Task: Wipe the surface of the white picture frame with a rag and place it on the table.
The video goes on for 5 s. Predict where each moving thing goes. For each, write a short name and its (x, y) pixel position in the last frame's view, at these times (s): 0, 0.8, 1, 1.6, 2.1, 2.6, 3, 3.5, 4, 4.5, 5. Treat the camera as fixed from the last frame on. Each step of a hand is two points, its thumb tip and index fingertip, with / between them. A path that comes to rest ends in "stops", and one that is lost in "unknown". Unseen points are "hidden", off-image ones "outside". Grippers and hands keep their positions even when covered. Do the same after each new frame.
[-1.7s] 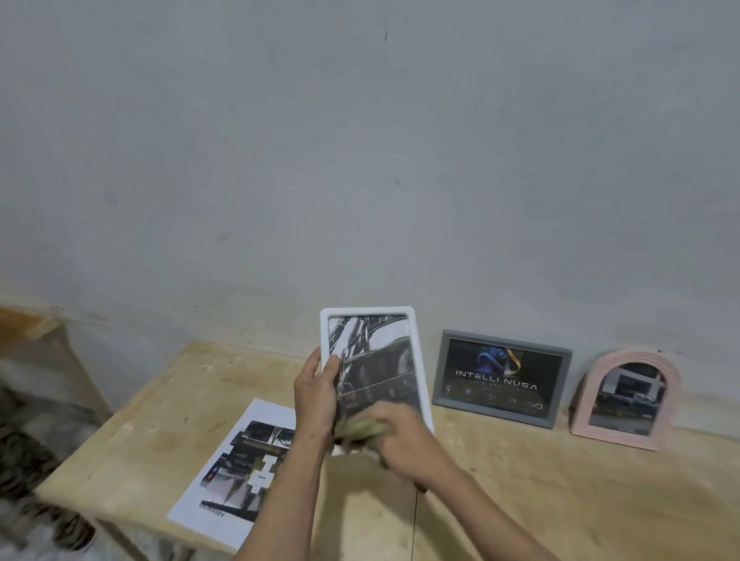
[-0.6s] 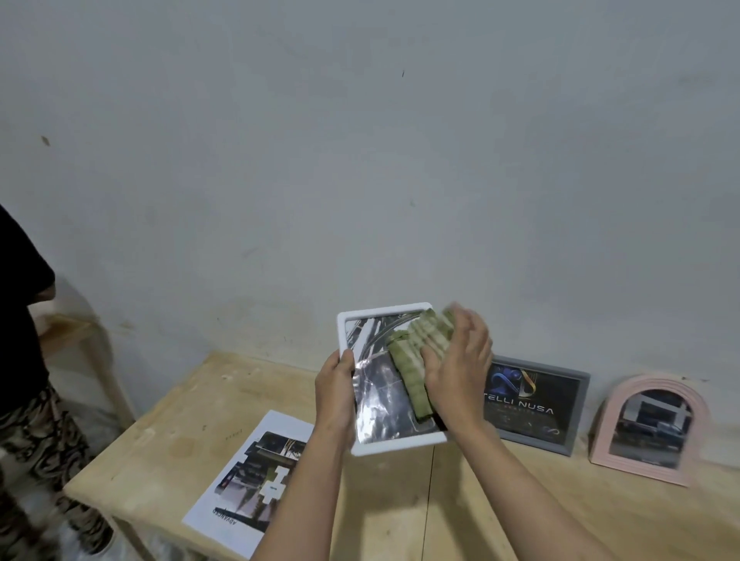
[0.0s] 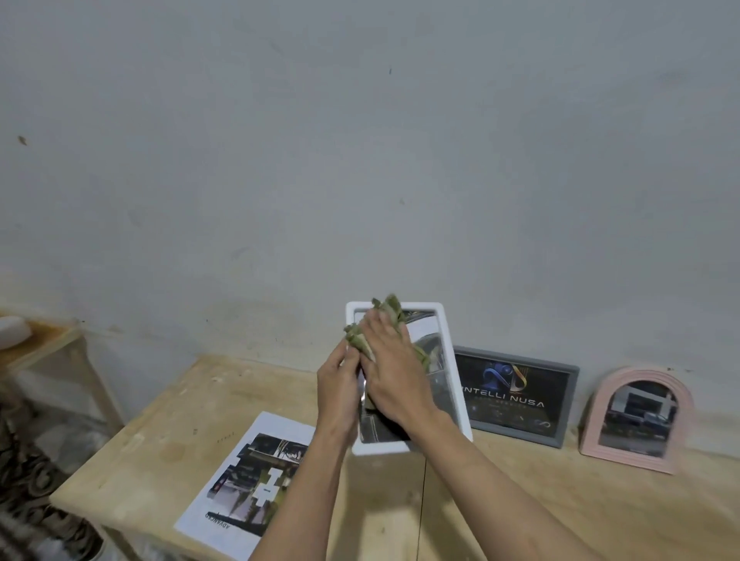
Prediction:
white picture frame: (406, 376) (380, 376) (373, 364) (394, 359) (351, 387) (317, 362) (344, 364) (315, 361) (350, 375) (340, 382) (372, 386)
green rag: (384, 329) (409, 297) (382, 326) (345, 316) (338, 405) (312, 425) (315, 302) (370, 383) (342, 331) (336, 421) (350, 353)
left hand: (359, 353)/(370, 333) (324, 331)/(339, 333) (318, 326)/(334, 333) (332, 331)/(349, 329) (306, 348)/(317, 356) (264, 329)/(280, 339) (290, 334)/(296, 319) (259, 327)/(262, 322) (292, 332)/(299, 320) (283, 345)/(295, 344) (314, 338)/(328, 336)
right hand: (361, 346)/(365, 313) (406, 299)/(393, 285) (385, 352)/(371, 322) (336, 338)/(315, 309) (338, 380)/(325, 386) (305, 433)/(298, 443) (315, 331)/(292, 300) (377, 409)/(360, 381) (360, 316)/(340, 295) (343, 392)/(328, 394) (342, 375)/(348, 331)

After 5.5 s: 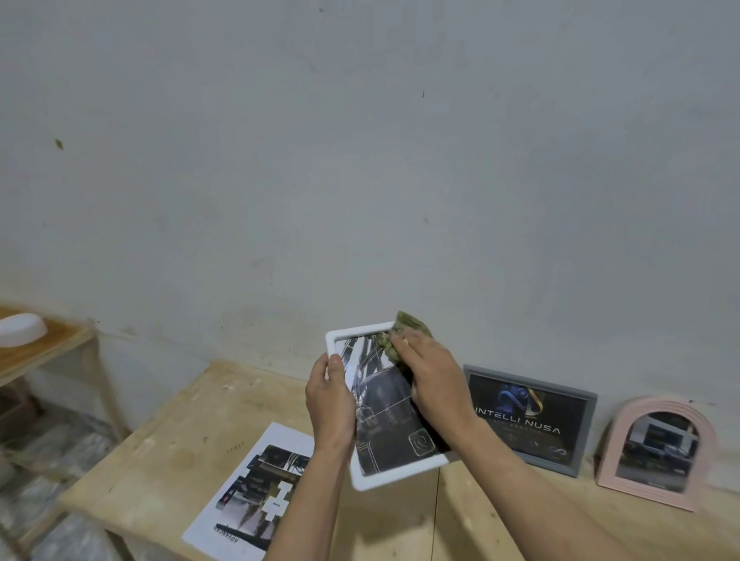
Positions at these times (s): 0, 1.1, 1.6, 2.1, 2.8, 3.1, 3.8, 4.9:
white picture frame: (387, 403) (369, 390) (371, 411) (352, 402) (368, 402) (413, 412) outside outside
green rag: (401, 334) (360, 395) (380, 463) (416, 384) hidden hidden (468, 407) hidden
left hand: (334, 355)/(343, 349) (311, 353)/(323, 353) (324, 380)/(328, 380) (313, 375)/(313, 383) (331, 372)/(334, 376) (378, 370)/(381, 373) (698, 444)/(704, 462) outside
right hand: (408, 363)/(393, 337) (353, 428)/(326, 418) (389, 457)/(367, 445) (422, 384)/(408, 369) (399, 385)/(393, 393) (442, 403)/(438, 405) outside outside

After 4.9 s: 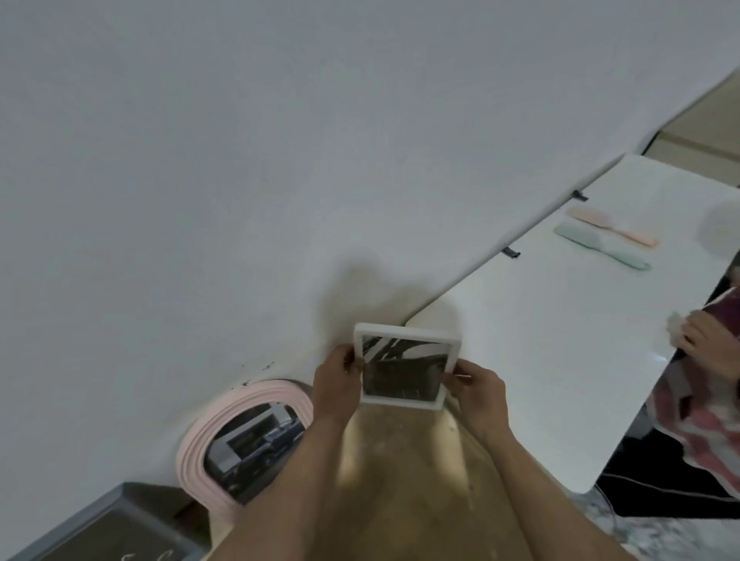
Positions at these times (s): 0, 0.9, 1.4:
white picture frame: (404, 367) (398, 404) (388, 463)
left hand: (358, 360)/(364, 354) (350, 396)/(352, 389) (343, 499)/(354, 483)
right hand: (446, 378)/(440, 365) (432, 419)/(437, 387) (375, 510)/(388, 465)

